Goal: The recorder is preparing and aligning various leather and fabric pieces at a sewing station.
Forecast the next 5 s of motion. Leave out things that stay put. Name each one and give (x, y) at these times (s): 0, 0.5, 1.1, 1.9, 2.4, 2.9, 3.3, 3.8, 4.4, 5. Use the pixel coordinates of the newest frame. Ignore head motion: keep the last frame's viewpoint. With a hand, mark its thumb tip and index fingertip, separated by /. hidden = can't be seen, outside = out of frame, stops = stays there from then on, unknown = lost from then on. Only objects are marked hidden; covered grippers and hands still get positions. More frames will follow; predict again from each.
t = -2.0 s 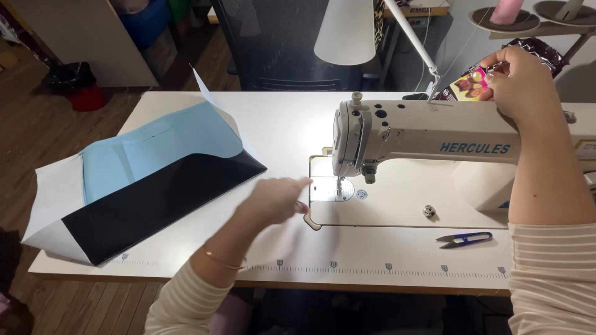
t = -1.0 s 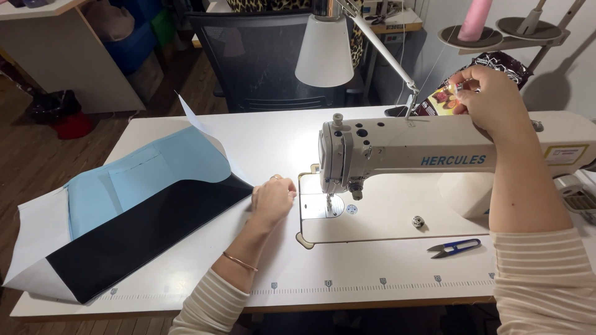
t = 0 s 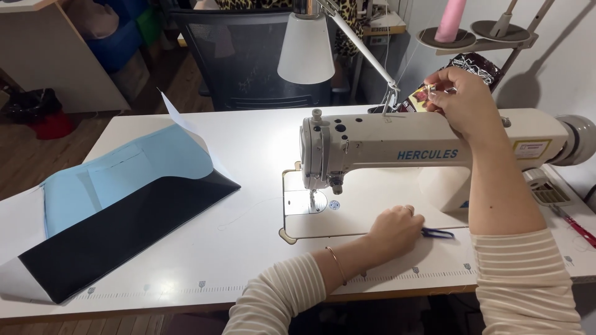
blue thread snips: (432, 233) (400, 211) stops
left hand: (414, 236)/(414, 226) (392, 212)/(385, 207) (382, 201)/(390, 194) (380, 206)/(395, 192) (380, 207)/(395, 192) (383, 207)/(395, 193) (383, 207)/(395, 193) (383, 207)/(395, 193) (383, 206)/(395, 193) (366, 194)/(379, 186)

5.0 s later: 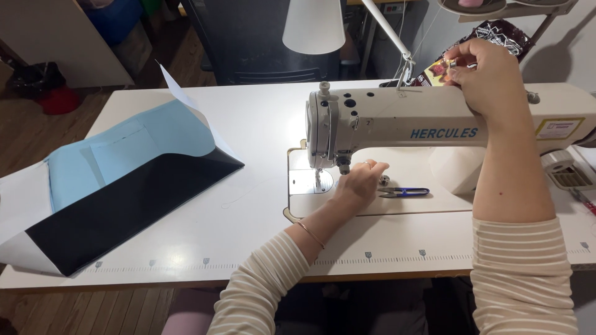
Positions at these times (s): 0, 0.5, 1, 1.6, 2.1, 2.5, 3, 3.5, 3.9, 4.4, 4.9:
small metal bobbin: (452, 63) (457, 58) hidden hidden (316, 215) (303, 196) (289, 180) (275, 168) (270, 168) (281, 169) (278, 170)
left hand: (373, 175)/(387, 167) (399, 179)/(397, 177) (362, 219)/(366, 197) (337, 233)/(340, 227) (321, 227)/(319, 219) (306, 206)/(308, 198) (292, 188)/(293, 179) (280, 175)/(281, 165) (268, 169)/(280, 163) (285, 170)/(288, 164) (281, 168)/(280, 163)
right hand: (451, 71)/(449, 58) (455, 67)/(452, 54) (415, 189)/(413, 175) (337, 233)/(335, 221) (327, 225)/(318, 212) (340, 206)/(341, 199) (340, 176)/(366, 182) (357, 168)/(363, 171) (354, 169)/(354, 168) (349, 169)/(349, 165) (389, 175)/(384, 168)

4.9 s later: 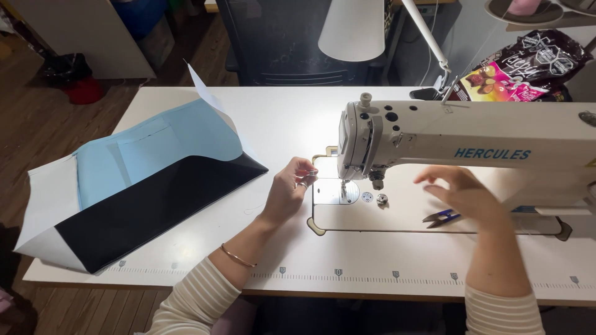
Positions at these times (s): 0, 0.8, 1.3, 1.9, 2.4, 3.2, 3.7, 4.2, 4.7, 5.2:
metal bobbin case: (382, 199) (385, 192) (387, 187) (403, 183) (403, 191) stops
small metal bobbin: (310, 178) hidden hidden hidden hidden hidden hidden hidden hidden (279, 166)
blue, black and white leather piece: (144, 179) (144, 179) (144, 179) (144, 179) (144, 179) (121, 180) (147, 181) (158, 167) stops
left hand: (314, 176)/(313, 171) (323, 191)/(326, 180) (342, 195)/(343, 196) (322, 209)/(324, 209) (277, 163)/(275, 142) (183, 157)/(175, 161) (222, 150)/(212, 137) (282, 168)/(280, 167) (266, 164)/(278, 148) (281, 168)/(282, 158)
right hand: (425, 190)/(419, 182) (384, 205)/(367, 198) (388, 194)/(386, 183) (394, 189)/(408, 188) (392, 190)/(400, 179) (389, 192)/(395, 184) (388, 194)/(394, 186) (387, 201)/(391, 193) (386, 201)/(389, 192) (389, 206)/(394, 197)

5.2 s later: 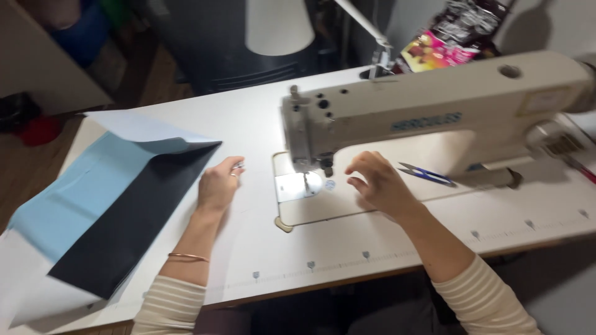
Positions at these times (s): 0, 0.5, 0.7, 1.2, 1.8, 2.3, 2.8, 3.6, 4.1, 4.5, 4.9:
small metal bobbin: (238, 167) (254, 163) (253, 162) (251, 168) (251, 168) (250, 168) (249, 167) (250, 167) (256, 171) (261, 174) (249, 173)
left hand: (241, 169)/(241, 158) (254, 167)/(254, 160) (253, 167)/(253, 159) (251, 172)/(252, 165) (249, 172)/(250, 164) (249, 172)/(250, 164) (248, 171)/(250, 163) (249, 171)/(252, 163) (254, 172)/(261, 160) (265, 177)/(266, 167) (247, 178)/(252, 169)
right hand: (348, 183)/(351, 173) (393, 207)/(396, 204) (437, 199)/(443, 198) (530, 141)/(532, 130) (541, 134)/(528, 128) (538, 146)/(526, 129) (507, 147)/(519, 127) (541, 149)/(533, 134) (564, 155)/(579, 155) (337, 212)/(340, 200) (266, 216)/(253, 189)

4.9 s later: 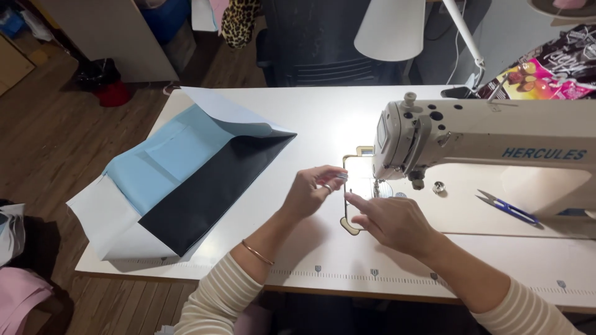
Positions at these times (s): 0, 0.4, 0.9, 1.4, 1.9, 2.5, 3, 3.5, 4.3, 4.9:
small metal bobbin: (342, 176) (305, 123) hidden hidden hidden hidden (265, 268) (251, 284) outside outside
left hand: (340, 180)/(345, 172) (304, 127)/(308, 118) (312, 119)/(311, 118) (343, 175)/(342, 172) (335, 178)/(325, 174) (312, 241)/(315, 229) (275, 275)/(275, 256) (256, 289)/(256, 271) outside/(155, 319) outside
right hand: (357, 220)/(350, 193) (393, 219)/(390, 200) (431, 206)/(433, 199) (464, 184)/(466, 177) (440, 206)/(441, 202) (317, 259)/(306, 236) (273, 273)/(263, 262) (261, 281)/(245, 280) outside outside

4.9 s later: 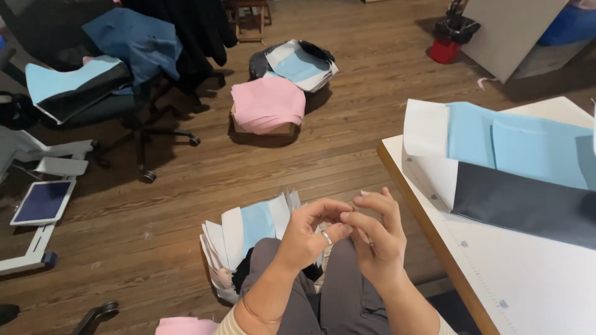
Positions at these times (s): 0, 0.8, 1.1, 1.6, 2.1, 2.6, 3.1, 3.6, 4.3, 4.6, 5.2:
small metal bobbin: (346, 221) (461, 245) (521, 276) outside outside outside outside outside hidden hidden hidden
left hand: (348, 230)/(350, 213) (456, 258)/(468, 223) (509, 286)/(526, 269) outside outside outside outside outside outside outside outside
right hand: (347, 225)/(347, 216) (467, 250)/(470, 242) (525, 278)/(536, 273) outside outside outside outside outside unknown

